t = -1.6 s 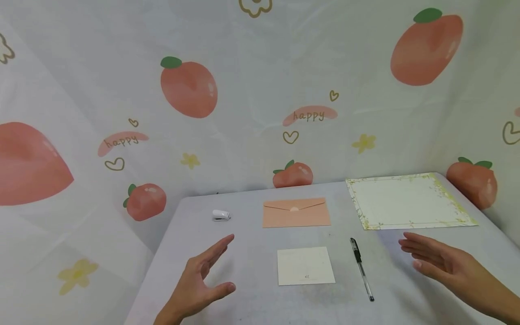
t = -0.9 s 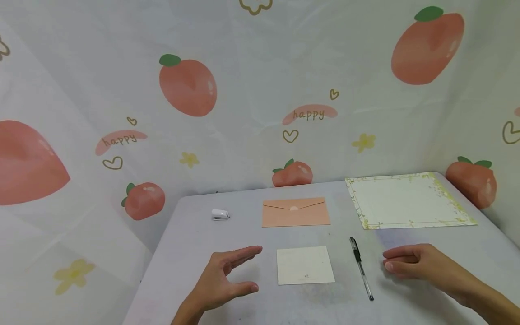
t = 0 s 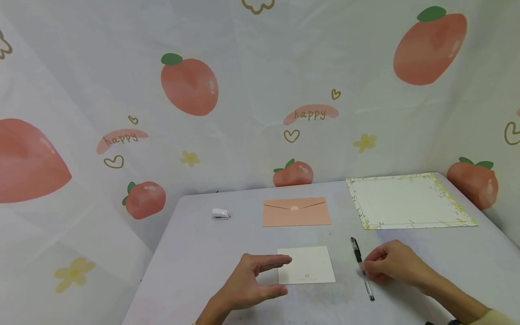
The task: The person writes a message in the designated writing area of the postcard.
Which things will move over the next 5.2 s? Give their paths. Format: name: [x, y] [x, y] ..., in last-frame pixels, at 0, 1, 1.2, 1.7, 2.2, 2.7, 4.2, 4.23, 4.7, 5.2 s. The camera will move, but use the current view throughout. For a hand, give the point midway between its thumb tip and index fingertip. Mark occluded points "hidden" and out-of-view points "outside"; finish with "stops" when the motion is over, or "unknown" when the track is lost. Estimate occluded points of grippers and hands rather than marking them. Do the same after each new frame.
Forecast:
clear gel pen with black grip: [363, 271] [363, 277] [359, 276] [344, 274] [335, 274] [337, 266] [334, 271] [334, 271] [337, 279] [373, 263]
pen cap with black clip: [355, 246] [345, 252] [335, 255] [315, 265] [304, 273] [305, 270] [299, 271] [299, 271] [299, 278] [263, 259]
left hand: [288, 278] [293, 280] [297, 279] [309, 277] [314, 278] [307, 274] [307, 276] [307, 277] [307, 282] [267, 266]
right hand: [363, 270] [360, 279] [353, 280] [337, 280] [328, 281] [328, 270] [313, 274] [313, 275] [314, 281] [349, 267]

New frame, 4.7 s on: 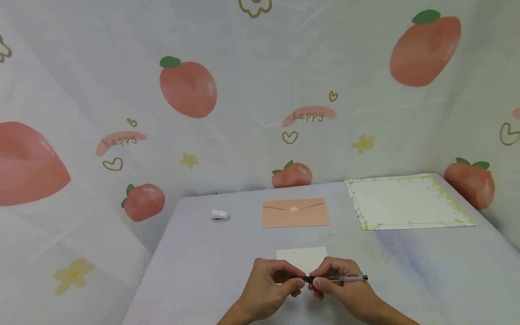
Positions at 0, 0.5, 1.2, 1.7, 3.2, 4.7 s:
clear gel pen with black grip: [335, 279] [371, 263] [362, 259] [345, 253] [327, 254] [333, 254]
pen cap with black clip: [297, 279] [262, 260] [268, 265] [268, 264] [239, 261] hidden
left hand: [305, 283] [266, 267] [270, 270] [269, 267] [238, 263] [252, 250]
right hand: [313, 282] [347, 267] [341, 262] [326, 257] [309, 257] [313, 257]

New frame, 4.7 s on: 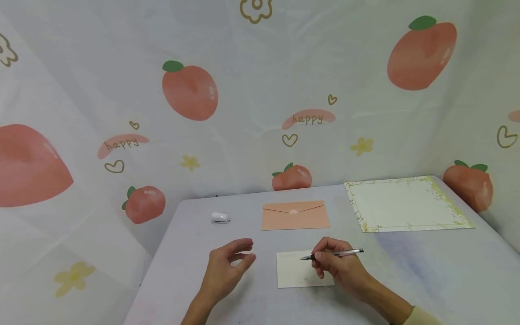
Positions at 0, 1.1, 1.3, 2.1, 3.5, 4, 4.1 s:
clear gel pen with black grip: [332, 255] [322, 240] [318, 239] [311, 245] [305, 253] stops
left hand: [252, 251] [280, 271] stops
right hand: [313, 258] [304, 240] [301, 239] [292, 247] [290, 258] stops

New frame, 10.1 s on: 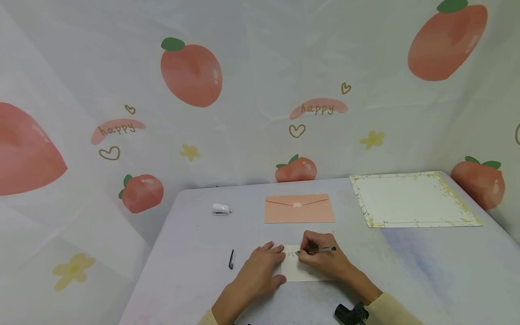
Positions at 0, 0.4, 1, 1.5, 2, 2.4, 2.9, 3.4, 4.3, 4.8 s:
clear gel pen with black grip: [315, 250] [316, 251] [316, 251] [319, 251] [323, 249] [321, 252] [321, 251] [322, 252] stops
right hand: [301, 255] [302, 256] [303, 256] [305, 254] [307, 253] [305, 256] [307, 255] stops

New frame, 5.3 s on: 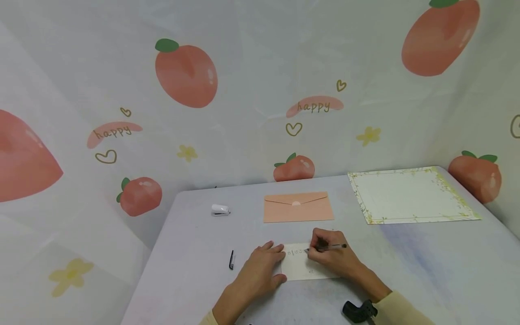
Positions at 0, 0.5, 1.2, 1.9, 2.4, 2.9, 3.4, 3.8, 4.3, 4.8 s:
clear gel pen with black grip: [325, 247] [326, 250] [329, 242] [360, 249] [371, 262] [373, 268] [368, 275] [360, 280] stops
left hand: [284, 269] [284, 269] [284, 270] [284, 268] [279, 263] [247, 259] [214, 257] [216, 260] [230, 264] [231, 266]
right hand: [310, 252] [311, 254] [313, 246] [337, 253] [348, 265] [353, 269] [349, 276] [341, 283] stops

